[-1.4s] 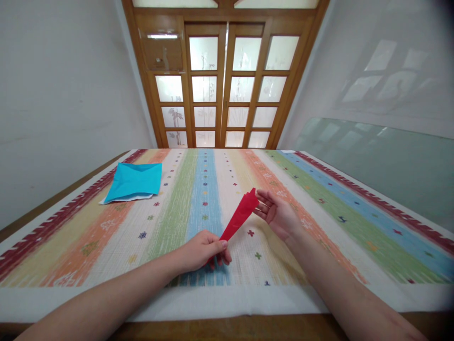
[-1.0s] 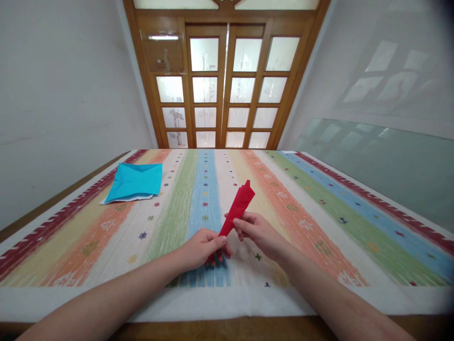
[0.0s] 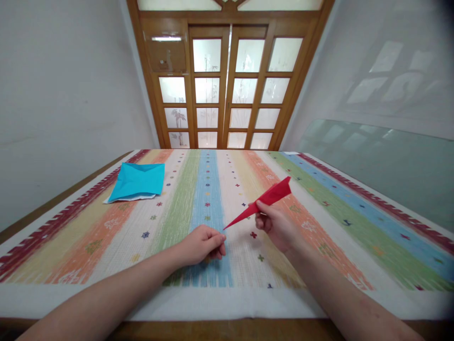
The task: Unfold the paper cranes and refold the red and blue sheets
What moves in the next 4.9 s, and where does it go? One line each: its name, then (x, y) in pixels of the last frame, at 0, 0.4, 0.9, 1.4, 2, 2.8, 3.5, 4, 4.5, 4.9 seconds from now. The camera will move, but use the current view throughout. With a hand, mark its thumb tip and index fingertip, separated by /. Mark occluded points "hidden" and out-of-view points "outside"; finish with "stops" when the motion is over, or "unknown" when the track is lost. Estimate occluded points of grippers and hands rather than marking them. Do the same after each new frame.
red folded paper airplane: (264, 201) (268, 199) (254, 208) (249, 206) (236, 204) (241, 214) (248, 219) (316, 178) (318, 183) (315, 186)
left hand: (229, 237)/(223, 257) (219, 219)/(222, 232) (228, 237)/(224, 240) (225, 227)/(221, 237) (219, 223)/(216, 233) (224, 239)/(228, 233) (217, 226)/(220, 221) (216, 223)/(218, 212) (217, 225)/(219, 216) (218, 226)/(221, 218)
right hand: (258, 200)/(259, 210) (255, 202)/(248, 207) (238, 224)/(231, 215) (235, 222)/(235, 229) (239, 225)/(230, 218) (239, 226)/(232, 227) (261, 214)/(256, 216) (326, 182)/(330, 182) (327, 188)/(330, 185) (335, 189)/(339, 185)

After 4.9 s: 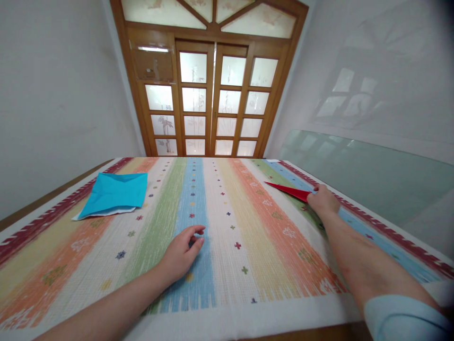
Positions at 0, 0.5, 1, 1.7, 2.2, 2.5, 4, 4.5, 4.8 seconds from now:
blue paper sheet: (116, 193) (116, 193) (116, 193) (119, 190) (120, 189) (144, 166) (208, 218) (207, 219) (206, 229)
left hand: (202, 239)/(206, 230) (203, 241)/(206, 230) (195, 246)/(202, 244) (116, 210)/(121, 203) (114, 195)/(117, 194) (132, 169)/(136, 167) (184, 214)/(182, 220) (182, 215)/(180, 219) (179, 214)/(181, 210)
right hand: (312, 195)/(314, 191) (299, 200)/(299, 200) (268, 211)/(265, 210) (239, 275)/(227, 266) (212, 259)/(204, 263) (226, 217)/(220, 202) (228, 216)/(226, 218) (228, 216)/(226, 216) (232, 218)/(229, 217)

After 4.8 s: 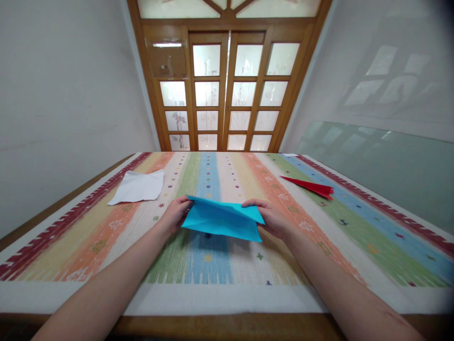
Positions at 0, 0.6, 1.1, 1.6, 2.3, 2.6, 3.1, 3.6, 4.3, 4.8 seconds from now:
blue paper sheet: (223, 217) (221, 259) (217, 216) (223, 226) (220, 243) (216, 252) (220, 259) (216, 261) stops
left hand: (197, 203)/(198, 200) (214, 242)/(211, 245) (211, 211)/(207, 214) (218, 215)/(217, 218) (215, 212)/(217, 215) (211, 210)/(213, 215) (215, 215)/(216, 222) (217, 215)/(216, 218) (214, 217)/(215, 212) (211, 221)/(217, 221)
right hand: (248, 209)/(244, 207) (246, 232)/(241, 235) (246, 197)/(238, 193) (228, 218)/(225, 213) (230, 214)/(230, 223) (227, 219)/(224, 223) (235, 212)/(237, 225) (231, 216)/(230, 217) stops

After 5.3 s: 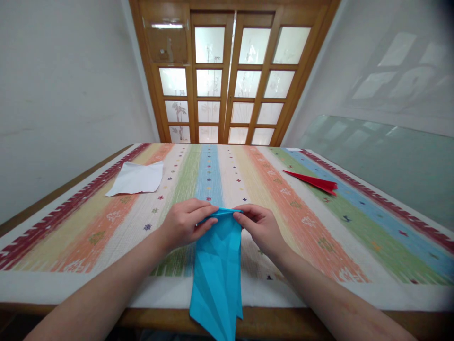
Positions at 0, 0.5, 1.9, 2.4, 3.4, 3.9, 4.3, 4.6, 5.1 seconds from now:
blue paper sheet: (217, 265) (242, 272) (236, 279) (247, 270) (244, 272) (250, 265) (245, 260) (241, 260) (235, 260)
left hand: (214, 222)/(218, 211) (211, 226)/(217, 227) (221, 217)/(213, 230) (214, 227)/(220, 221) (219, 226)/(217, 228) (215, 225)/(209, 230) (215, 216)/(209, 216) (215, 213)/(216, 210) (221, 213)/(218, 219)
right hand: (233, 214)/(231, 213) (229, 214)/(224, 216) (219, 232)/(213, 211) (229, 220)/(225, 201) (228, 225)/(222, 205) (233, 216)/(230, 199) (233, 212)/(231, 200) (234, 207)/(232, 211) (234, 205)/(242, 219)

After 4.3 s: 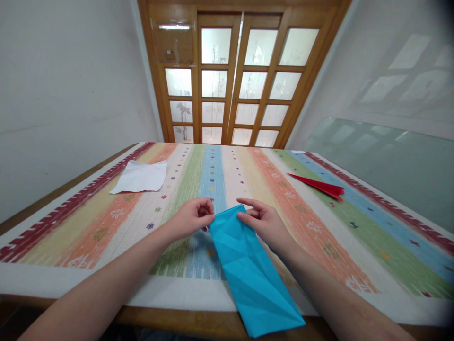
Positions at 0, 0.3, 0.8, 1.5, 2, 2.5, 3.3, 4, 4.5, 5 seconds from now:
blue paper sheet: (248, 263) (244, 264) (238, 263) (214, 258) (217, 249) (209, 237) (212, 246) (212, 244) stops
left hand: (219, 218)/(212, 217) (219, 214)/(219, 211) (225, 215)/(221, 221) (218, 208)/(217, 214) (225, 215)/(225, 220) (211, 216)/(213, 200) (216, 234)/(212, 232) (204, 259)/(190, 248) (191, 240)/(177, 236) (212, 235)/(208, 227)
right hand: (237, 214)/(235, 201) (238, 210)/(236, 213) (239, 207)/(246, 221) (237, 211)/(234, 219) (242, 205)/(240, 213) (244, 220)/(249, 230) (228, 237)/(221, 220) (228, 251)/(227, 215) (228, 249)/(226, 214) (229, 245)/(228, 214)

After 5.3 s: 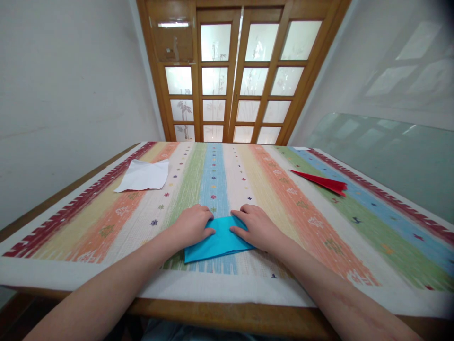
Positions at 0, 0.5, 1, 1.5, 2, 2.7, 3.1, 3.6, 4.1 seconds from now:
blue paper sheet: (219, 238) (220, 237) (220, 237) (229, 225) (229, 217) (223, 217) (228, 223) (222, 227) (221, 227)
left hand: (213, 231)/(213, 222) (215, 231)/(213, 221) (215, 230)/(214, 219) (206, 206)/(205, 209) (207, 198)/(202, 203) (201, 199)/(200, 198) (220, 231)/(224, 219) (219, 236)/(221, 215) (220, 234)/(220, 212)
right hand: (232, 228)/(231, 215) (232, 231)/(232, 217) (231, 226)/(231, 216) (247, 207)/(246, 211) (249, 202)/(250, 205) (245, 209)/(249, 206) (244, 212)/(246, 212) (241, 229)/(234, 228) (231, 237)/(229, 239)

